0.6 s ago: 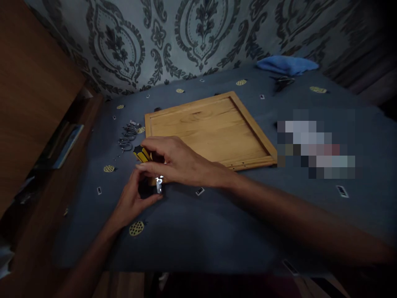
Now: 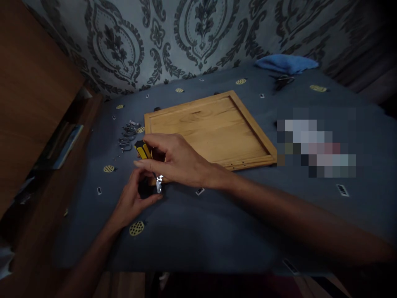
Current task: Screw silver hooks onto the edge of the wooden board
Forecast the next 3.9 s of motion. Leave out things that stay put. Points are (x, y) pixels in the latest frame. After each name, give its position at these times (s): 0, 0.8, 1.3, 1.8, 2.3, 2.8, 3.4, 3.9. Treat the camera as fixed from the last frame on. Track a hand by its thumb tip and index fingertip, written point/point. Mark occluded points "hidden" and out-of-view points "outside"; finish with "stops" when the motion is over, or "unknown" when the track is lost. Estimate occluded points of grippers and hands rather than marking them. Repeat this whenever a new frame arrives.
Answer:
yellow and black screwdriver: (146, 155) (146, 158) (145, 162) (147, 161) (150, 149) (151, 157) (150, 163) (147, 164)
right hand: (133, 162)/(158, 160) (135, 165)/(158, 162) (132, 172)/(155, 162) (140, 171)/(158, 166) (137, 156)/(155, 157) (140, 164)/(162, 161) (142, 172)/(161, 168) (139, 173)/(157, 168)

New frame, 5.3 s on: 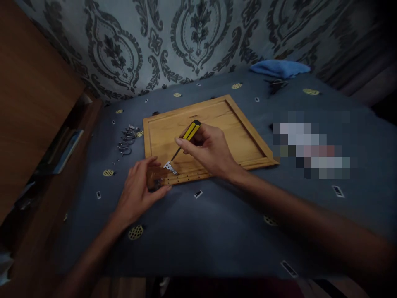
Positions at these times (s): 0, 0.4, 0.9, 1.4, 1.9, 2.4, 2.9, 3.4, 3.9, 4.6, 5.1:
yellow and black screwdriver: (184, 140) (187, 140) (167, 141) stops
silver metal hook: (170, 168) (170, 168) (170, 168) (170, 168) (168, 182) (169, 182) (169, 184) stops
left hand: (168, 184)/(157, 159) (168, 174)/(155, 151) (153, 164)/(153, 157) (154, 165)/(158, 160) (172, 198)/(169, 166) (172, 192)/(169, 166) (172, 194)/(169, 168) stops
right hand: (174, 139)/(183, 143) (183, 128)/(188, 136) (169, 136)/(169, 135) (177, 175)/(177, 176) (169, 189)/(169, 194) (168, 190)/(171, 198) (169, 193)/(169, 201) (174, 190)/(173, 197) (179, 192)/(169, 187) stops

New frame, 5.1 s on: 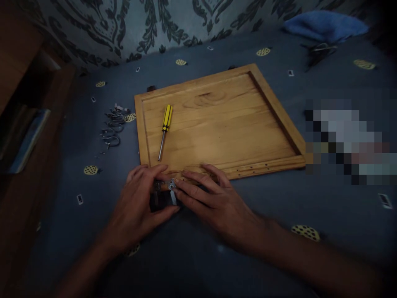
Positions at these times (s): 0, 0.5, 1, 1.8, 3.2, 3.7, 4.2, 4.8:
small metal screw: hidden hidden hidden hidden hidden (95, 156) (97, 159) (100, 163)
left hand: (171, 201)/(169, 167) (172, 200)/(168, 169) (172, 200)/(168, 172) (171, 201)/(168, 176) (84, 158)/(91, 156) (92, 156)/(97, 159) (92, 164)/(99, 164) (97, 167)/(103, 163)

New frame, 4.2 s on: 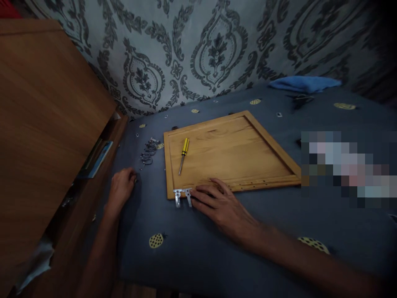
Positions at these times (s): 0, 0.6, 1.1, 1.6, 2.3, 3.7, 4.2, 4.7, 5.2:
small metal screw: (138, 172) (140, 175) (179, 184) (188, 188) (189, 187) (188, 190) hidden hidden hidden
left hand: (133, 176)/(137, 177) (138, 177)/(140, 176) (180, 185)/(178, 183) (189, 189)/(189, 189) (189, 188)/(187, 190) (194, 213)/(186, 187) (193, 207)/(188, 190) stops
right hand: (202, 204)/(187, 202) (199, 204)/(188, 203) (203, 206)/(186, 203) (199, 206)/(188, 202) (196, 206)/(188, 202) (197, 208)/(187, 203) (198, 207)/(187, 203) (203, 207)/(187, 204) (197, 163)/(179, 154)

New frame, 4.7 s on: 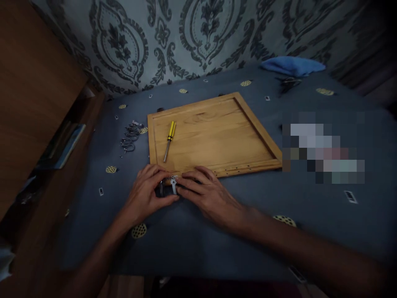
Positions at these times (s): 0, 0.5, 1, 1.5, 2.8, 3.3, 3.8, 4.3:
yellow and black screwdriver: (170, 139) (170, 139) (175, 145) (185, 146) (190, 158) stops
right hand: (188, 194)/(172, 193) (184, 149)/(165, 140) (180, 143)/(172, 140) (188, 144)/(183, 145) (170, 181)/(167, 184) (181, 178)/(172, 180) (181, 184)/(177, 183) (182, 183)/(177, 183)

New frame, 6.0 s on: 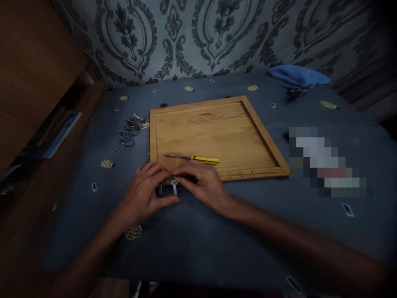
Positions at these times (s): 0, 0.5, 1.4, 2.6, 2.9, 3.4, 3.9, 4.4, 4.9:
yellow and black screwdriver: (192, 157) (192, 157) (193, 158) (194, 153) (193, 154) (189, 157) (177, 159) (180, 153) (176, 151)
right hand: (175, 175)/(170, 176) (176, 177)/(167, 176) (196, 162)/(191, 155) (189, 142)/(196, 150) (188, 144)/(195, 151) (179, 151)/(191, 157) (169, 165)/(181, 164) (170, 156)/(176, 154) (165, 153)/(176, 151)

